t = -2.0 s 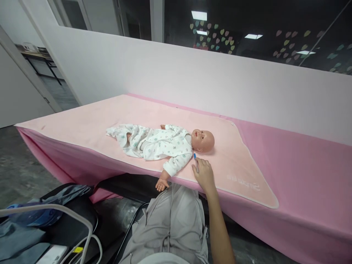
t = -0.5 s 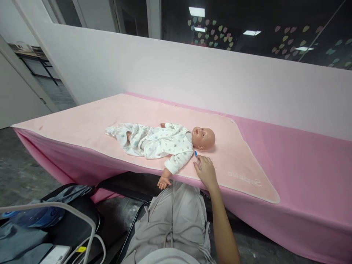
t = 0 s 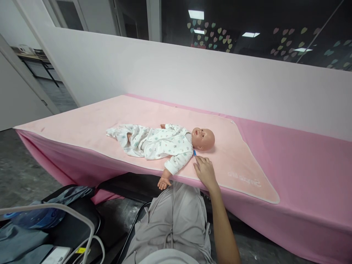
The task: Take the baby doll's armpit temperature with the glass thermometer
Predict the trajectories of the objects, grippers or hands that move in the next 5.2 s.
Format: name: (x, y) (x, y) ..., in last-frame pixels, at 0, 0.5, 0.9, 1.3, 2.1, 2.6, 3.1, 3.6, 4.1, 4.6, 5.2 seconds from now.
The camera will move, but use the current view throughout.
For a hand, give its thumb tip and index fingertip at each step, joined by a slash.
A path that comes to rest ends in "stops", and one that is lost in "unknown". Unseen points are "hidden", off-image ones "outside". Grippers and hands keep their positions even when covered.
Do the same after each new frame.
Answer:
right hand: (195, 164)/(194, 156) (183, 141)/(178, 136) (183, 137)/(182, 132) (183, 136)/(182, 132) (182, 136)/(182, 132) (184, 136)/(184, 131) (185, 137)/(184, 131) (185, 138)/(182, 133) stops

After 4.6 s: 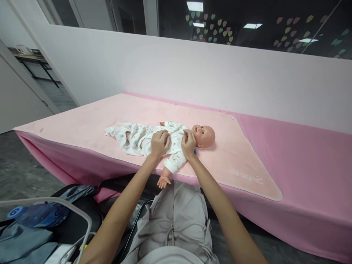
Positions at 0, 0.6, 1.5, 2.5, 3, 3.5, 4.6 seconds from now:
left hand: (169, 138)/(171, 136) (169, 139)/(171, 136) (169, 136)/(169, 134) (168, 136)/(169, 134) (165, 139)/(165, 138) (156, 139)/(158, 140) (159, 142)/(159, 139)
right hand: (186, 135)/(182, 131) (186, 136)/(181, 133) (185, 136)/(181, 134) (179, 136)/(177, 137) stops

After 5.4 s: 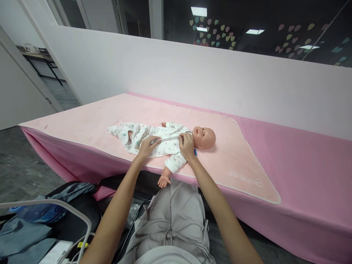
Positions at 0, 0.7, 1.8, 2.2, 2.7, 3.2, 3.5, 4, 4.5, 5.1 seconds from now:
glass thermometer with blue tip: (196, 154) (196, 154) (196, 154) (196, 154) (196, 154) (196, 154) (197, 157) (199, 162) (213, 165) (207, 140)
right hand: (181, 137)/(179, 138) (180, 137)/(178, 138) (181, 137)/(179, 138) (181, 137)/(179, 138) (181, 137)/(179, 138) (181, 137)/(179, 138) (184, 136)/(180, 136) (202, 168)/(203, 168) (213, 157)/(213, 162) (195, 132)/(192, 132)

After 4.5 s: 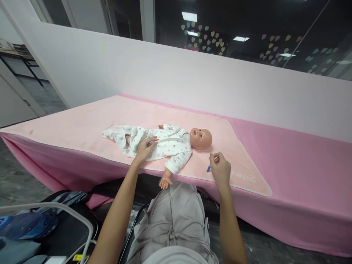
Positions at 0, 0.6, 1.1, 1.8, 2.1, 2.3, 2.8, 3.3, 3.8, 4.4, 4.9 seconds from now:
glass thermometer with blue tip: (212, 164) (206, 140) (200, 123) (185, 112) (182, 123) (179, 127) (179, 128) hidden hidden hidden hidden
left hand: (157, 142)/(158, 140) (157, 141)/(158, 139) (157, 140)/(159, 137) (178, 127)/(179, 128) (174, 123)/(174, 122) (173, 122)/(173, 121) (173, 123)/(174, 122) (175, 125)/(176, 123) (169, 120)/(169, 116) (171, 126)/(169, 129) (172, 126)/(168, 131)
right hand: (212, 156)/(211, 160) (194, 133)/(192, 133) (181, 126)/(184, 139) (180, 109)/(181, 114) (181, 123)/(182, 123) (179, 128)/(179, 127) (183, 130)/(182, 131) (178, 128)/(176, 127) (183, 129)/(180, 130) (189, 126)/(189, 128) (196, 125)/(196, 128)

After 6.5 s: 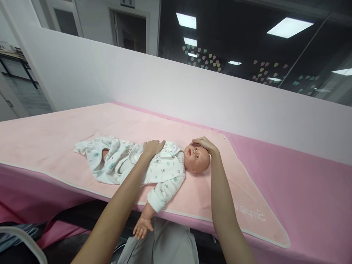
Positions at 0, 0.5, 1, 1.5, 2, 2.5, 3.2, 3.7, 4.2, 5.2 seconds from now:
glass thermometer with blue tip: hidden hidden hidden (179, 141) (177, 134) (176, 134) (177, 135) (205, 126) (199, 130) (187, 139)
left hand: (164, 141)/(160, 146) (175, 159)/(179, 151) (170, 142)/(168, 139) (170, 143)/(169, 136) (168, 140)/(171, 138) (166, 137)/(167, 139) (169, 140)/(168, 146) (170, 143)/(172, 139) (172, 151)/(175, 144) (172, 151)/(174, 144)

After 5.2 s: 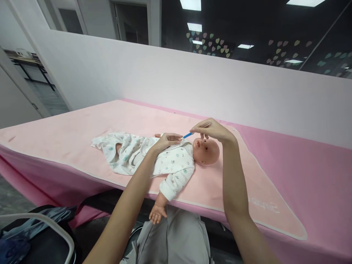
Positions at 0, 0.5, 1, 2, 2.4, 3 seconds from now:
glass thermometer with blue tip: (196, 131) (201, 139) (199, 175) hidden hidden hidden
left hand: (181, 144)/(183, 138) (180, 142)/(183, 137) (181, 148)/(185, 140) (183, 147)/(184, 143) (183, 148)/(184, 146) (182, 151)/(184, 149)
right hand: (195, 132)/(192, 135) (198, 142)/(194, 145) (194, 174)/(195, 166) (185, 155)/(181, 152) (185, 151)/(181, 148) (185, 151)/(185, 146)

